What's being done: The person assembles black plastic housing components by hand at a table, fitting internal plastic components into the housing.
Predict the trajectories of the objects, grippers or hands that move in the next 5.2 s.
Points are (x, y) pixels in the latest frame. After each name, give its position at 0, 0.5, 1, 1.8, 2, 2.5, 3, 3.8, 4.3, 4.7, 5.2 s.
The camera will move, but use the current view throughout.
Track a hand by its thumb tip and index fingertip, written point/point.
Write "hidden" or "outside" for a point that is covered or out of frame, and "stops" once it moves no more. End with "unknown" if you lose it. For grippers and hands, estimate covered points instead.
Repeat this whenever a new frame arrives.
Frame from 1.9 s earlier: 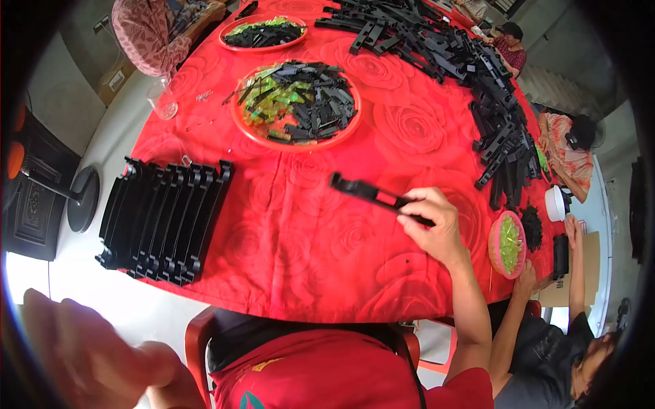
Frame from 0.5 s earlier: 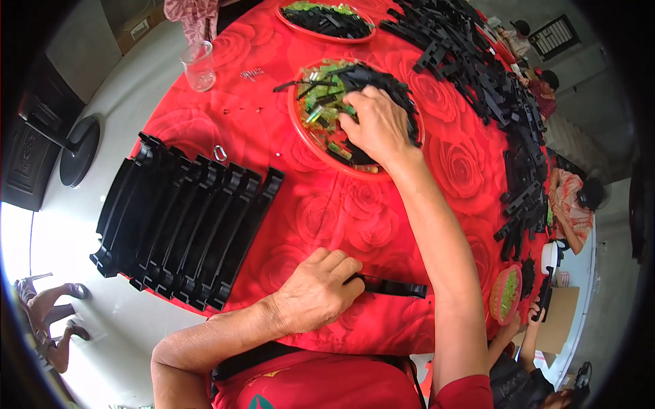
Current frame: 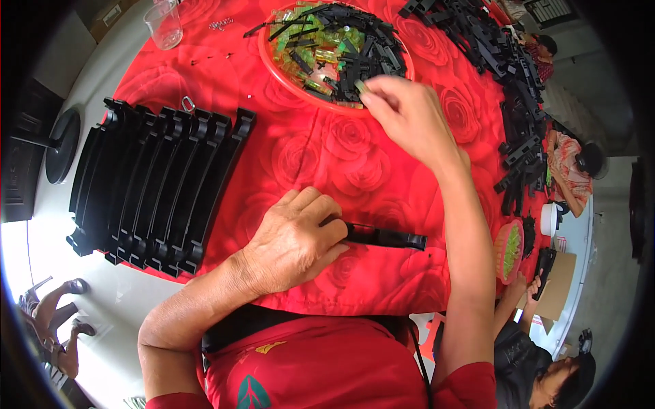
small green translucent insert: (361, 88) (392, 237) (375, 241) (371, 237) (371, 239) (370, 236) (372, 236) (373, 235) hidden hidden hidden
left hand: (340, 251)/(336, 238) (347, 254)/(336, 241) (344, 259)/(343, 245) (338, 260)/(346, 242) stops
right hand: (367, 98)/(366, 96) (396, 248)/(397, 228) (386, 250)/(390, 236) (386, 246)/(391, 231) (387, 245)/(391, 232) (385, 245)/(390, 230) (386, 243)/(391, 229) (393, 235)/(402, 211) (385, 240)/(384, 224) stops

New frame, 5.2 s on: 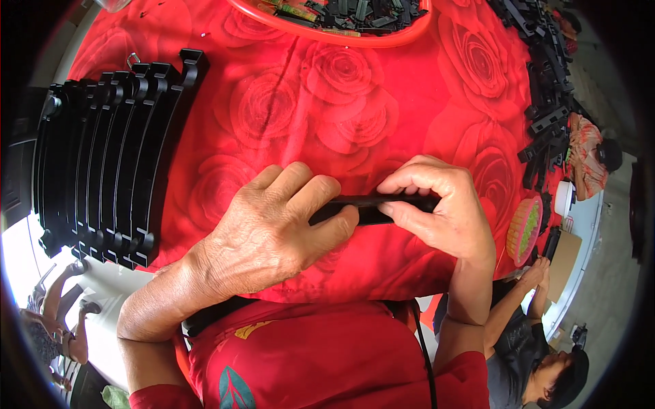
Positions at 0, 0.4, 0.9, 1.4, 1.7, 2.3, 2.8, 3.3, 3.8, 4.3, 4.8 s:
long black plastic housing: (365, 211) (368, 209) (368, 206) (367, 209) (362, 217) (353, 218) (361, 215) (388, 195) (380, 203) (382, 191) (376, 194)
left hand: (319, 233)/(343, 215) (318, 232)/(345, 214) (322, 227)/(351, 209) (316, 228)/(345, 210) (326, 215)/(339, 196) (331, 212)/(330, 192) (339, 205)/(329, 190) (363, 195)/(352, 187) (361, 212)/(359, 196) (343, 225)/(366, 197) (336, 229)/(362, 198)
right hand: (388, 208)/(386, 192) (393, 207)/(389, 192) (389, 206)/(389, 193) (388, 206)/(390, 199) (384, 211)/(389, 205) (381, 212)/(386, 210) (381, 209)/(384, 209) (373, 220)/(447, 117) (364, 224)/(399, 126) (361, 216)/(386, 143) (363, 213)/(383, 153)

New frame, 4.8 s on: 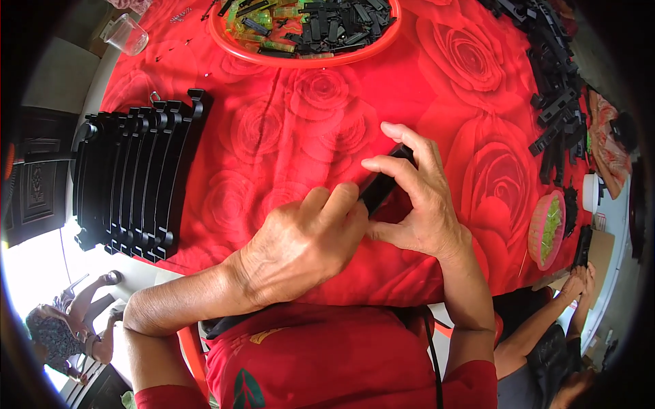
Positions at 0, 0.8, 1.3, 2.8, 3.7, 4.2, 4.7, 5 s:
long black plastic housing: (368, 199) (332, 223) (333, 226) (335, 198) (328, 200) (332, 202) (339, 200) (346, 199)
left hand: (332, 235)/(354, 204) (314, 226)/(312, 208) (310, 226)/(303, 211) (304, 219)/(317, 183) (305, 221)/(318, 181) (301, 223)/(317, 183) (298, 217)/(313, 179) (302, 219)/(321, 199)
right hand: (362, 220)/(368, 160) (358, 221)/(374, 194) (352, 226)/(377, 204) (375, 210)/(359, 194) (375, 209)/(344, 194) (371, 210)/(349, 195) (378, 209)/(371, 199) (379, 208)/(366, 198)

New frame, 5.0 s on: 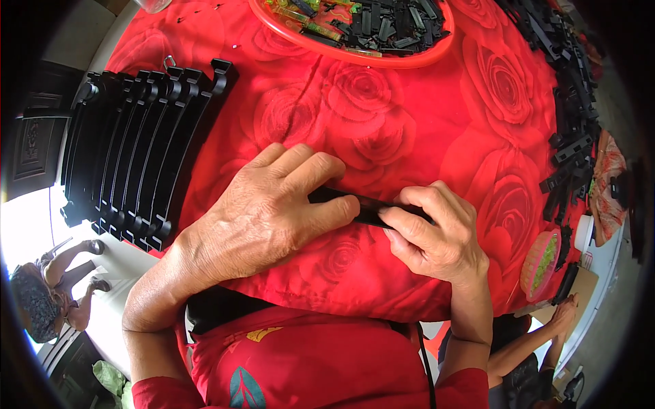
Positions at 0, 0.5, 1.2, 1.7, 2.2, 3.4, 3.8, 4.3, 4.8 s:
long black plastic housing: (366, 210) (367, 212) (366, 200) (362, 208) (361, 214) (371, 215) (370, 214) (363, 197) (376, 197)
left hand: (317, 223)/(342, 207) (322, 227)/(346, 205) (313, 213)/(333, 165) (308, 225)/(296, 131) (312, 220)/(338, 201) (325, 233)/(349, 214) (326, 233)/(345, 212) (317, 220)/(336, 181) (332, 227)/(362, 195)
right hand: (395, 222)/(387, 212) (393, 223)/(386, 210) (399, 215)/(394, 207) (384, 240)/(395, 198) (380, 246)/(376, 225) (399, 227)/(389, 213) (396, 224)/(390, 211) (403, 204)/(415, 173) (395, 215)/(401, 195)

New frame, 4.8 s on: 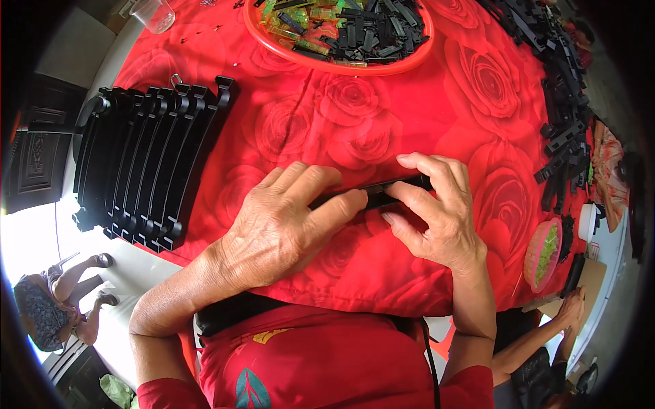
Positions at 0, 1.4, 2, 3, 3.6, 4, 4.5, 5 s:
long black plastic housing: (370, 195) (395, 225) (393, 219) (402, 216) (405, 219) (402, 222) (359, 153) (376, 206)
left hand: (331, 226)/(356, 193) (373, 233)/(373, 215) (368, 220)/(370, 208) (370, 223)/(378, 196) (356, 225)/(366, 209) (359, 226)/(365, 214) (334, 173)/(338, 177) (363, 213)/(365, 198)
right hand: (391, 213)/(394, 192) (425, 199)/(437, 185) (426, 205)/(440, 203) (437, 197)/(455, 198) (445, 195)/(464, 195) (441, 196)/(459, 197) (423, 177)/(422, 143) (408, 185)/(412, 140)

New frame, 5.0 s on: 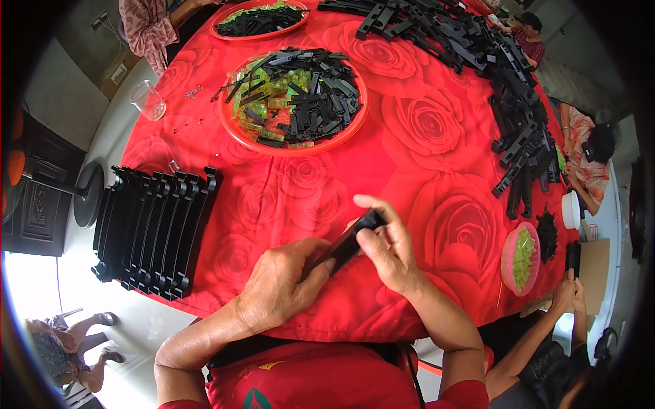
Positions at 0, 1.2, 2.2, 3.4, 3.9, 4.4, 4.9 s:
long black plastic housing: (336, 254) (343, 248) (354, 251) (373, 254) (372, 260) (328, 257) (332, 261)
left hand: (325, 260)/(327, 249) (328, 255)/(335, 255) (330, 261)/(328, 259) (353, 311)/(352, 263) (331, 270)/(342, 242) (306, 273)/(318, 228) (304, 282)/(321, 267)
right hand: (358, 233)/(358, 197) (372, 228)/(368, 209) (394, 224)/(393, 208) (393, 195)/(398, 169) (367, 276)/(385, 216) (358, 262)/(356, 247) (358, 269)/(348, 263)

